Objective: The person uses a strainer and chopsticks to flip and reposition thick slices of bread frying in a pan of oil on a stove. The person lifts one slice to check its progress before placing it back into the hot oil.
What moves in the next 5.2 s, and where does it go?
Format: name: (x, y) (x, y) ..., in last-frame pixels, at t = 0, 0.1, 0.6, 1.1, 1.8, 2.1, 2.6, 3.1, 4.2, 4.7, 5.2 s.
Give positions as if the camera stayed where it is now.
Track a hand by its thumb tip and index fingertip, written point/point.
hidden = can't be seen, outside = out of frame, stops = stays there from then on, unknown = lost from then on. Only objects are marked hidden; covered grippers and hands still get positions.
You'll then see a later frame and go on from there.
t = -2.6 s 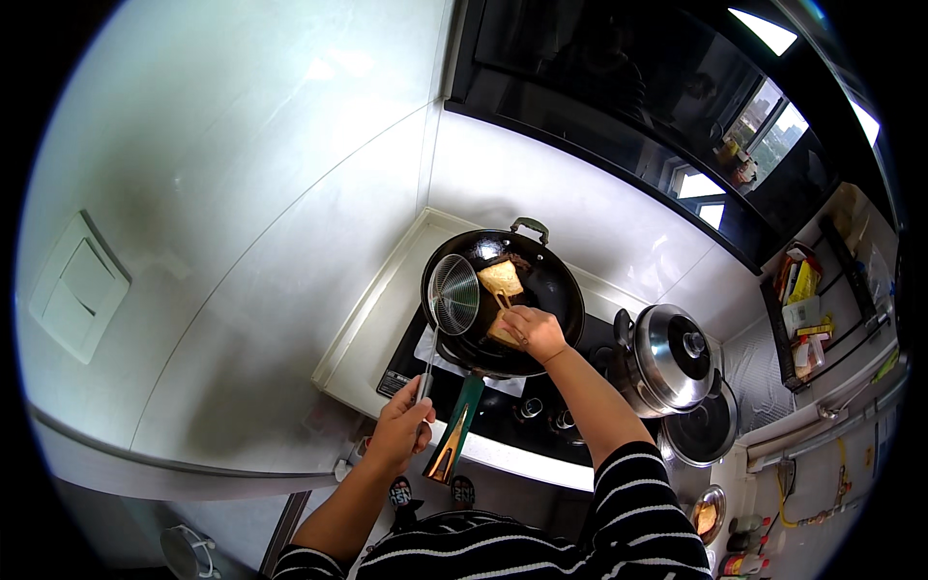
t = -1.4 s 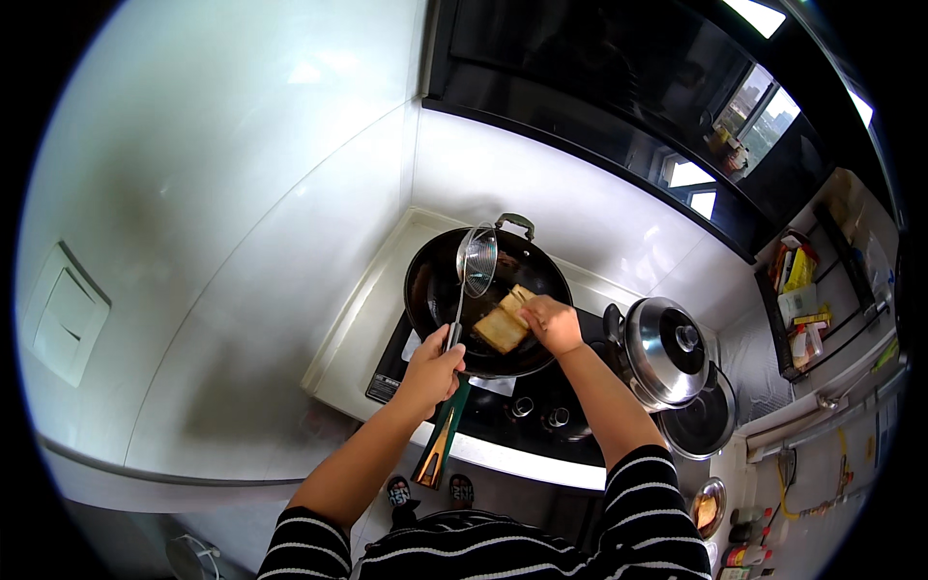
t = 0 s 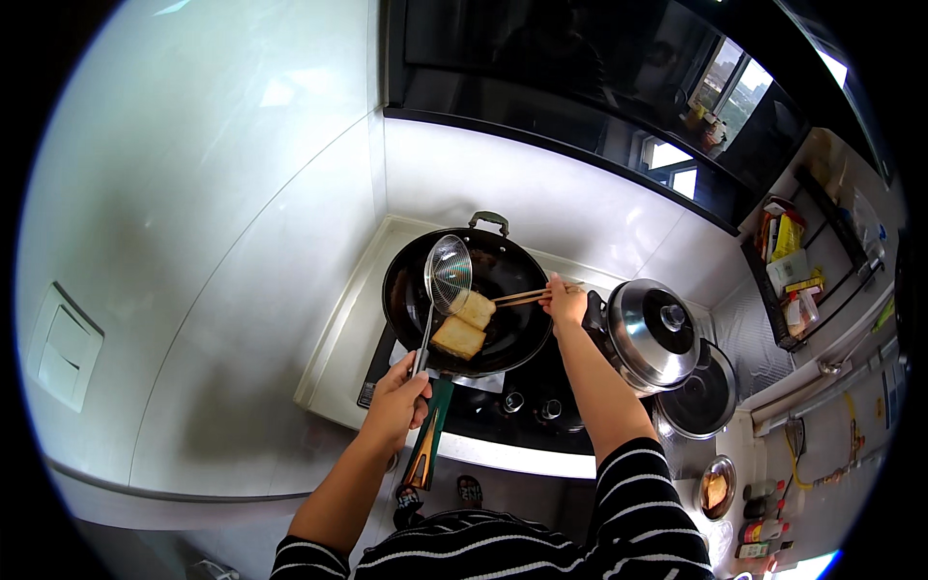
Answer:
wire mesh strainer: (444, 287) (443, 286) (427, 289) (403, 296) (396, 294) (388, 282) (406, 287) (416, 299) (411, 309) stops
pair of wooden chopsticks: (531, 296) (529, 298) (508, 292) (486, 282) (473, 281) (460, 329) (451, 331) (530, 312) (471, 339) (496, 334) (501, 340)
thick fried bread slice: (473, 307) (469, 308) (450, 305) (435, 305) (431, 306) (419, 319) (436, 308) (451, 297) stops
thick fried bread slice: (458, 338) (458, 338) (458, 338) (458, 338) (458, 338) (458, 338) (458, 338) (458, 338) (467, 353) (474, 343) (496, 329)
left hand: (423, 373)/(424, 354) (423, 373)/(424, 354) (412, 380)/(411, 359) (392, 387)/(388, 365) (381, 388)/(378, 365) (373, 382)/(367, 359) (385, 384)/(382, 360) (398, 392)/(398, 368) (395, 401)/(388, 377) (404, 398)/(402, 373) (402, 399)/(404, 377)
right hand: (552, 274)/(546, 287) (555, 277)/(547, 289) (528, 274)/(522, 286) (501, 262)/(498, 272) (484, 270)/(488, 273) (469, 334)/(465, 331) (437, 340)/(444, 331) (535, 303)/(540, 303) (465, 332)/(473, 331) (494, 334)/(501, 328) (491, 361)/(503, 357)

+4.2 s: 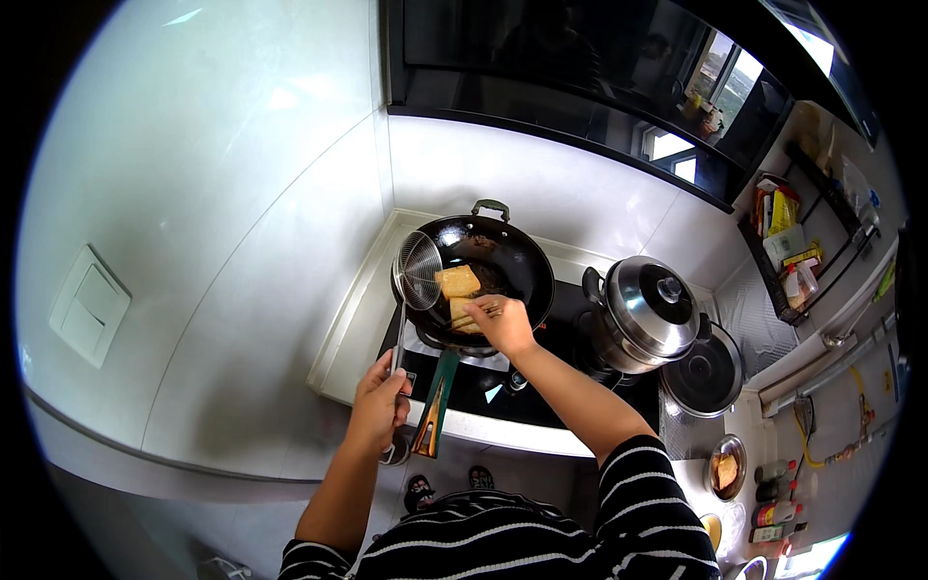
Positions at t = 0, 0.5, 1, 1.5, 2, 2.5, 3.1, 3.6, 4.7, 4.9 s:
wire mesh strainer: (415, 286) (424, 282) (419, 284) (433, 281) (428, 282) (427, 284) (441, 284) (418, 285) (412, 276) (411, 277)
pair of wooden chopsticks: (473, 315) (496, 309) (502, 316) (541, 293) (487, 324) (496, 303) (541, 271) (530, 285) (517, 293) (523, 293)
thick fried bread slice: (465, 315) (471, 306) (492, 295) (491, 293) (485, 291) (490, 291) (487, 299) (470, 308) (442, 314) (442, 312)
left hand: (401, 371)/(395, 352) (409, 368)/(408, 347) (408, 369)/(410, 351) (416, 365)/(412, 346) (415, 367)/(414, 347) (416, 369)/(417, 348) (426, 370)/(427, 350) (407, 373)/(400, 354) (399, 363)/(396, 343) (398, 364)/(397, 344)
right hand: (467, 307)/(475, 307) (494, 309)/(501, 304) (494, 336)/(504, 332) (548, 277)/(549, 282) (483, 343)/(487, 329) (483, 321)/(495, 318) (550, 249)/(552, 257) (547, 253)/(545, 267) (541, 265)/(536, 279) (540, 264)/(540, 277)

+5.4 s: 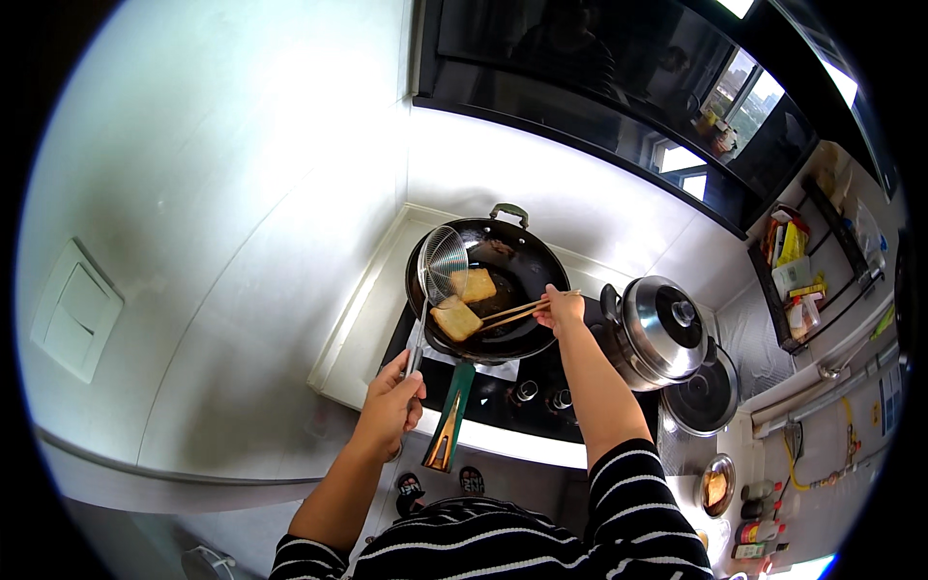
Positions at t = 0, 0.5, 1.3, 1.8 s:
thick fried bread slice: (455, 318) (445, 301) (448, 299) (448, 289)
right hand: (547, 285)/(543, 297) (545, 291)/(535, 300) (526, 290)/(519, 301) (531, 290)/(520, 298)

